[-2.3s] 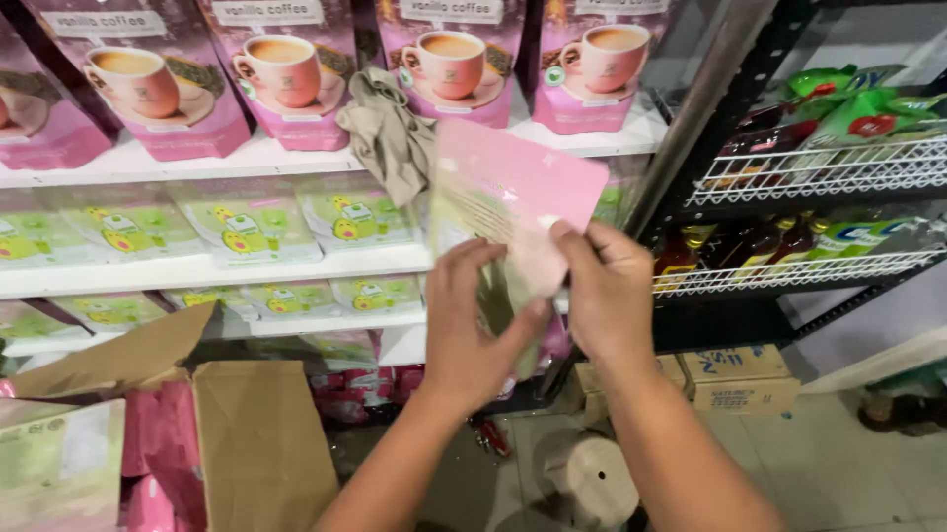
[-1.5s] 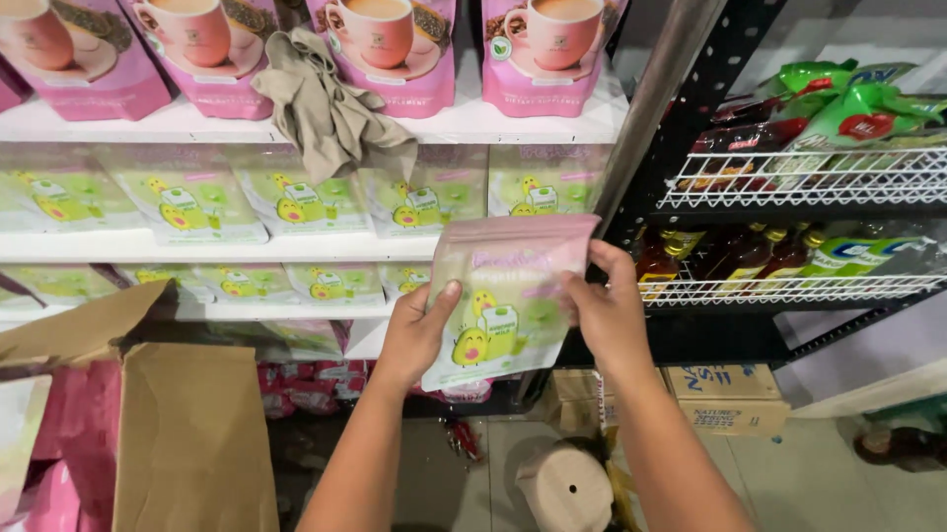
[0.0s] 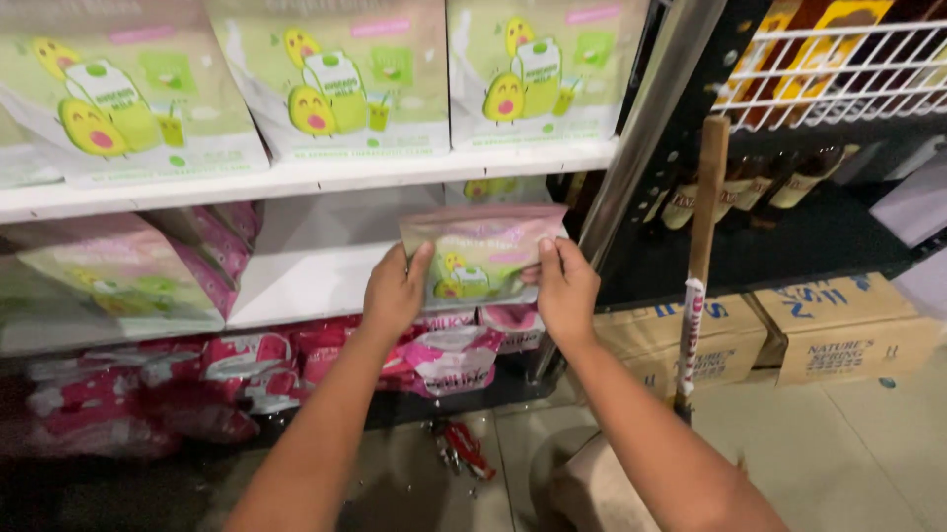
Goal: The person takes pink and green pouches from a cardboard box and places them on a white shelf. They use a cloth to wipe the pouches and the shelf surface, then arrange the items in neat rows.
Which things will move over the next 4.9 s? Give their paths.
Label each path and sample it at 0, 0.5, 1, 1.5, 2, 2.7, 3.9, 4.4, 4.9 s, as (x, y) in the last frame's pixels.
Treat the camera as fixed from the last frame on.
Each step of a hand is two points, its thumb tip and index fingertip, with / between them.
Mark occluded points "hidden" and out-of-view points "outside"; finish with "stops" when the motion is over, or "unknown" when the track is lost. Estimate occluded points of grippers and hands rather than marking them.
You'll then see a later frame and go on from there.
pink and green avocado milk pouch: (482, 259) (477, 239) (472, 231) (474, 213) (488, 201) (505, 189) (478, 201) (478, 201) hidden
left hand: (427, 248)/(418, 257) (430, 227)/(425, 225) (429, 217)/(420, 216) (445, 245)/(414, 231) (448, 244)/(432, 223) (473, 237)/(450, 205) (453, 297)/(440, 257) (444, 247)/(418, 178) outside
right hand: (544, 243)/(536, 249) (537, 228)/(526, 231) (533, 207)/(526, 210) (494, 231)/(533, 200) (503, 237)/(549, 212) (498, 235)/(552, 209) (461, 309)/(467, 262) (459, 261)/(461, 189) (416, 49)/outside

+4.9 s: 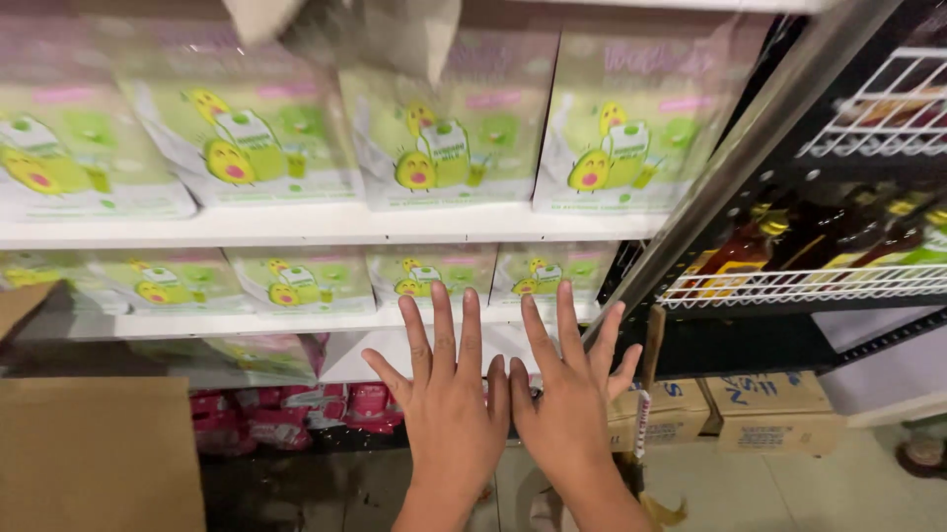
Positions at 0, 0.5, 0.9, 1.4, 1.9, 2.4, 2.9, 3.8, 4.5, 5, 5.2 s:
left hand: (497, 368)/(467, 294) (365, 481)/(287, 337) outside outside unknown
right hand: (515, 370)/(523, 302) (422, 473)/(444, 340) outside outside outside unknown

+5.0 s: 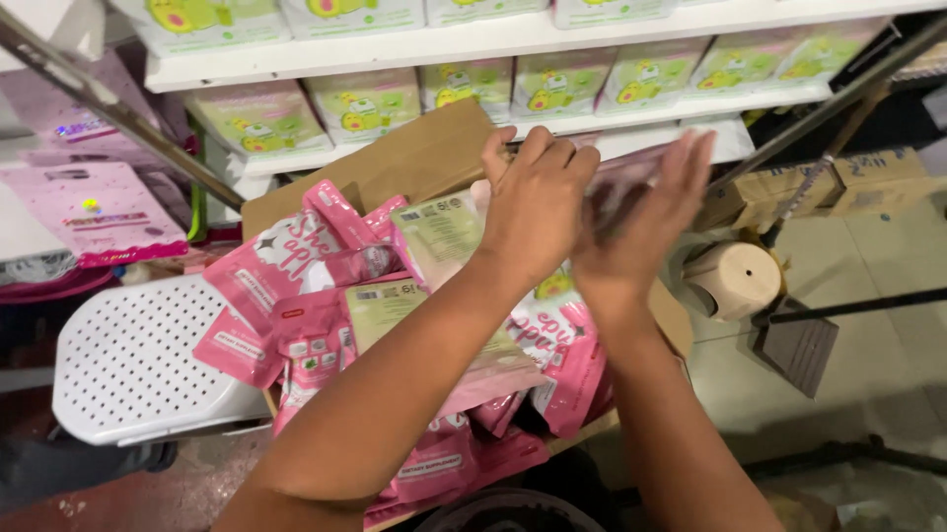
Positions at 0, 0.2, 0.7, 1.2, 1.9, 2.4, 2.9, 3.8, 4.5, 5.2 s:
pink and green avocado milk pouch: (584, 214) (643, 222) (828, 183) outside outside outside outside (886, 9) outside outside
left hand: (570, 185)/(589, 164) (616, 185)/(636, 174) (848, 131)/(888, 83) (872, 124)/(815, 94) outside/(933, 48) outside outside outside outside outside
right hand: (588, 191)/(682, 148) (666, 199)/(736, 154) (921, 157)/(913, 151) outside outside outside outside outside outside outside

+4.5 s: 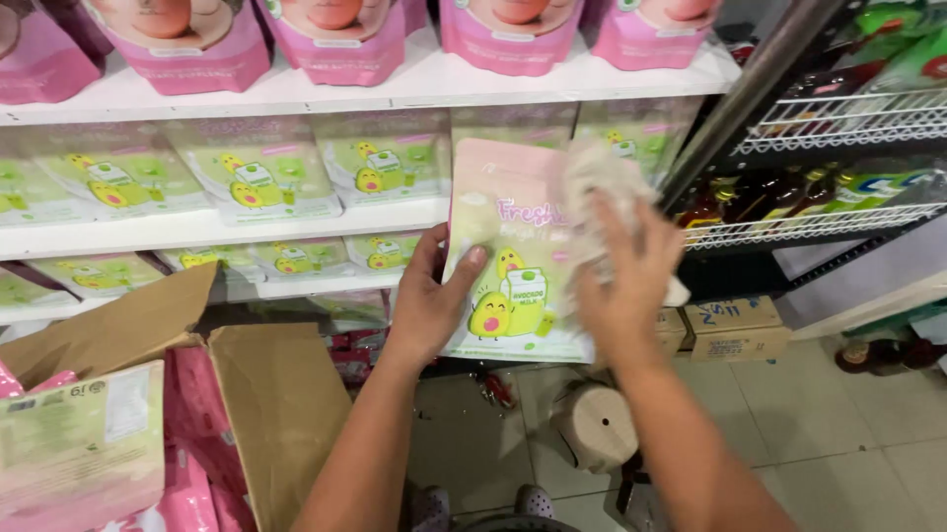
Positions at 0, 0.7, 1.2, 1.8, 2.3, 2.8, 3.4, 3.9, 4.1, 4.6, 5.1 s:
pink and green avocado milk pouch: (521, 251) (569, 267) (590, 256) (574, 263) (574, 262) (623, 267) (613, 260) (613, 240) (597, 228) (592, 219) (621, 230)
beige cloth: (607, 214) (708, 227) (645, 265) (624, 256) (633, 250) (746, 262) (809, 241) (718, 207) (830, 211) (733, 234) (575, 237)
left hand: (480, 254)/(468, 225) (519, 268)/(503, 248) (548, 262)/(534, 244) (538, 270)/(517, 251) (537, 298)/(523, 239) (515, 247)/(493, 224) (548, 252)/(560, 265) (554, 241)/(561, 258) (529, 229)/(547, 228) (521, 223)/(543, 230) (540, 247)/(552, 235)
right hand: (592, 263)/(598, 200) (702, 252)/(735, 191) (628, 313)/(646, 255) (620, 297)/(640, 233) (571, 260)/(669, 198) (684, 274)/(704, 207) (787, 241)/(829, 208) (695, 263)/(725, 200) (784, 233)/(849, 193) (711, 284)/(761, 227) (567, 306)/(574, 249)

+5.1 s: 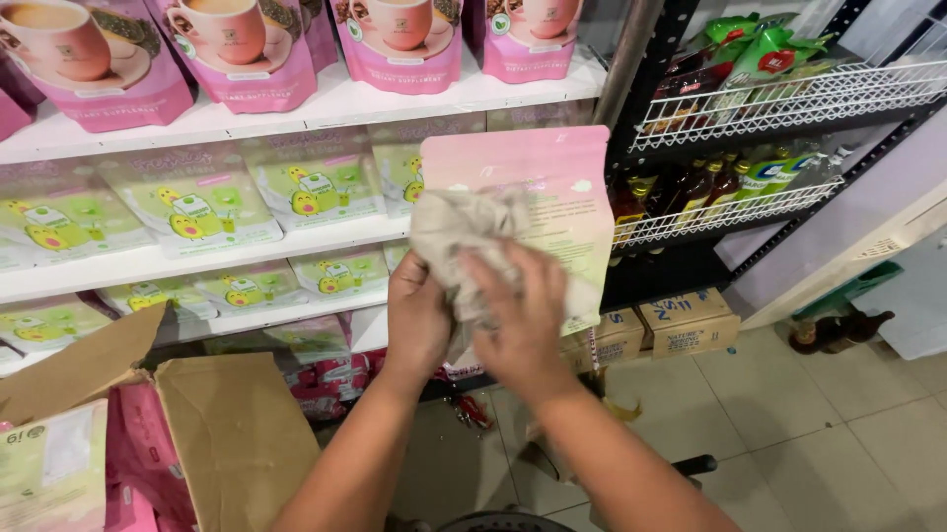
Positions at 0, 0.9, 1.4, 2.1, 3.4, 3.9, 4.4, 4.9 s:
pink and green avocado milk pouch: (518, 236) (478, 229) (503, 236) (488, 216) (485, 272) (451, 263) (434, 242) (425, 241)
beige cloth: (468, 244) (611, 242) (494, 272) (467, 269) (523, 254) (532, 217) (475, 318) (558, 234)
left hand: (447, 259)/(458, 247) (411, 238)/(436, 242) (442, 252)/(455, 241) (433, 227)/(434, 238) (483, 293)/(470, 279) (468, 268)/(461, 289) (422, 242)/(433, 267) (427, 243)/(432, 268)
right hand: (478, 311)/(470, 255) (605, 292)/(632, 250) (446, 333)/(448, 274) (469, 294)/(484, 238) (499, 237)/(515, 194) (514, 237)/(529, 182) (501, 340)/(462, 316) (563, 272)/(539, 230)

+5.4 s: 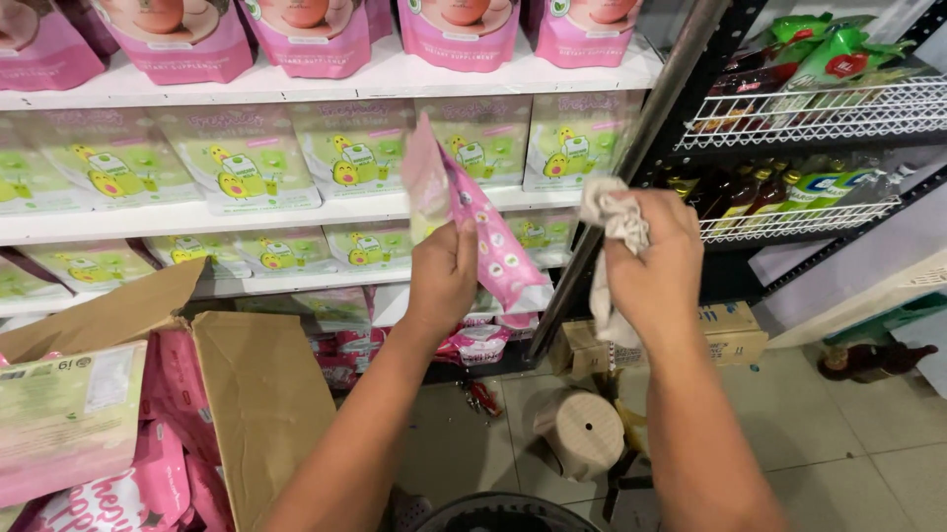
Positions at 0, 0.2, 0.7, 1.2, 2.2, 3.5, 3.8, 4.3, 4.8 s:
pink and green avocado milk pouch: (468, 219) (497, 224) (515, 223) (545, 227) (521, 229) (532, 261) (505, 245) (466, 221) (462, 227)
beige cloth: (616, 236) (558, 251) (610, 252) (659, 241) (577, 206) (580, 210) (508, 227) (583, 283) (531, 286)
left hand: (469, 223)/(468, 247) (511, 238)/(504, 254) (446, 209)/(417, 206) (464, 210)/(481, 203) (485, 217)/(493, 210) (524, 244)/(506, 246) (503, 233)/(498, 212) (443, 196)/(438, 212) (460, 217)/(454, 233)
right hand: (618, 235)/(617, 201) (522, 226)/(546, 193) (574, 226)/(569, 210) (630, 230)/(627, 203) (572, 237)/(621, 182) (559, 217)/(567, 181) (528, 260)/(527, 213) (591, 309)/(578, 281) (541, 322)/(522, 297)

